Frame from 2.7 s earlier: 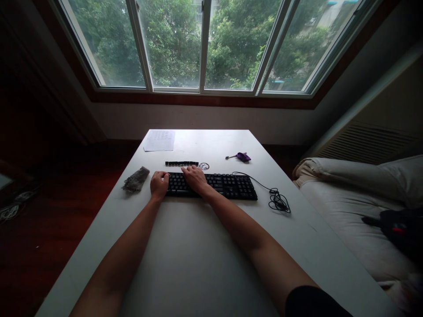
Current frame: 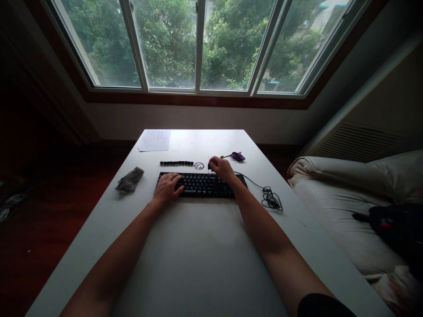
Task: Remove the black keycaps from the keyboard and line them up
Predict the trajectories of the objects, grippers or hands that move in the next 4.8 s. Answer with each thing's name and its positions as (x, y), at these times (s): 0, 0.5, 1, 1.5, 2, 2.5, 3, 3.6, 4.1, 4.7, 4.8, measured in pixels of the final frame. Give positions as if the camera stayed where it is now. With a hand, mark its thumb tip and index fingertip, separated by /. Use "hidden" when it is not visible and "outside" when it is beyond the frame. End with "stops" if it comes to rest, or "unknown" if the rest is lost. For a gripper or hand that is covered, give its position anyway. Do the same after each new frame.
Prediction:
wire keycap puller with black handle: (210, 166) (211, 170) (211, 170) (213, 170) (216, 169) (203, 170) (191, 178) (192, 176) (196, 173) (201, 172) (201, 171)
right hand: (210, 164)/(210, 165) (214, 171)/(210, 170) (208, 167)/(208, 168) (212, 168)/(211, 169) (217, 166)/(216, 167) (204, 169)/(201, 170) (192, 179)/(189, 178) (193, 178)/(189, 177) (197, 172)/(195, 174) (203, 165)/(204, 178) (201, 167)/(205, 179)

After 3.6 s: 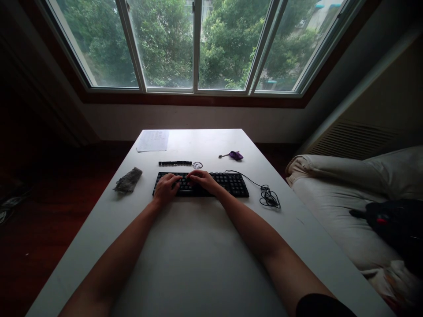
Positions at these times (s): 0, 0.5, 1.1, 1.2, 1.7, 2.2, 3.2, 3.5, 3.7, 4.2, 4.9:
wire keycap puller with black handle: (190, 176) (194, 172) (199, 171) (200, 171) (189, 175) (186, 177) (186, 178) (186, 178) (186, 178) (197, 165) hidden
black keycap: hidden hidden hidden hidden hidden (183, 179) (184, 180) (184, 180) (184, 180) (195, 166) (190, 163)
right hand: (191, 177)/(188, 177) (196, 172)/(193, 173) (201, 165)/(203, 177) (200, 167)/(204, 179) (190, 177)/(188, 178) (187, 182)/(186, 179) (186, 184)/(187, 180) (186, 184)/(186, 180) (187, 184)/(186, 180) (198, 165)/(199, 165) (191, 164)/(193, 162)

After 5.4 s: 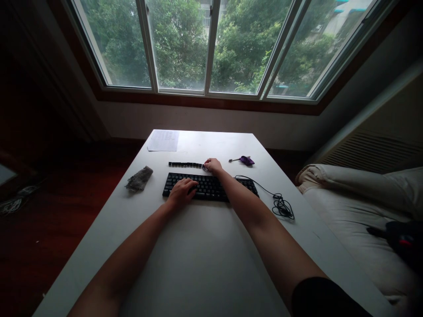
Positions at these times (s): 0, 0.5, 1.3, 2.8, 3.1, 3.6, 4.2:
wire keycap puller with black handle: hidden hidden (222, 168) (226, 169) (225, 170) (230, 173) (224, 174)
right hand: (205, 167)/(205, 165) (204, 166)/(206, 165) (222, 155)/(221, 165) (225, 169)/(225, 168) (223, 170)/(223, 170) (230, 174)/(230, 174) (224, 177)/(222, 175)

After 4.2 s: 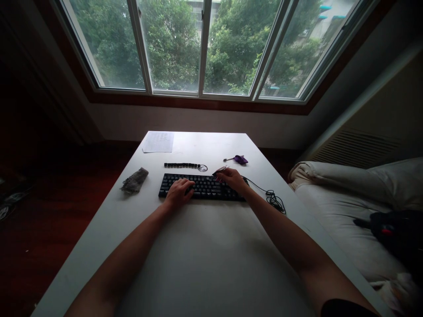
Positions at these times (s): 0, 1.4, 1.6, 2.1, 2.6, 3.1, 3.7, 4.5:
wire keycap puller with black handle: (217, 173) (213, 179) (214, 174) (202, 182) (199, 182) (208, 158) (205, 159) (204, 160)
black keycap: hidden hidden hidden (199, 184) (196, 185) (203, 164) stops
right hand: (218, 175)/(216, 174) (212, 179)/(214, 179) (212, 179)/(211, 180) (201, 187)/(200, 187) (198, 186)/(199, 186) (205, 164)/(206, 164) stops

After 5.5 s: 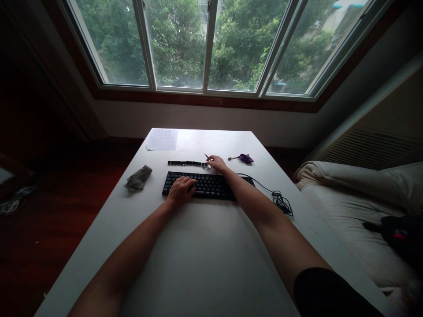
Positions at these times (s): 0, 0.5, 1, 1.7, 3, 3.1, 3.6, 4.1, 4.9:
wire keycap puller with black handle: (208, 157) (219, 153) (232, 164) (227, 169) (213, 178) (210, 179) (208, 182) (217, 178) (200, 183)
right hand: (208, 163)/(208, 162) (217, 154)/(215, 158) (233, 160)/(232, 159) (226, 168)/(226, 168) (215, 180)/(213, 179) (212, 183)/(209, 180) (209, 186)/(206, 183) (217, 177)/(215, 179) (200, 189)/(199, 185)

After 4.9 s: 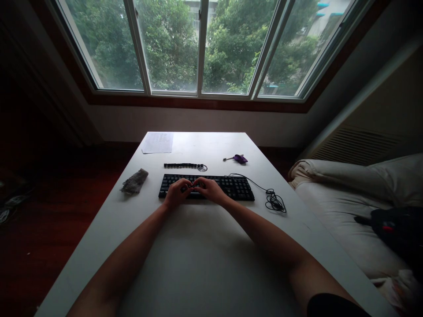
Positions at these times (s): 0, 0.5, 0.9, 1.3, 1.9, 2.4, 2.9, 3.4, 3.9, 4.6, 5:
wire keycap puller with black handle: (195, 183) (198, 181) (209, 162) (206, 162) hidden hidden (215, 165) (228, 167) (228, 168) (232, 172) (233, 172)
black keycap: (192, 185) (195, 184) (206, 165) stops
right hand: (195, 189)/(194, 186) (197, 185)/(197, 182) (208, 166)/(208, 164) (205, 166)/(207, 164) (205, 167)/(206, 164) (205, 167)/(206, 163) (213, 160)/(213, 163) (228, 162)/(228, 162) (226, 163)/(227, 163) (232, 169)/(232, 170) (236, 169)/(236, 170)

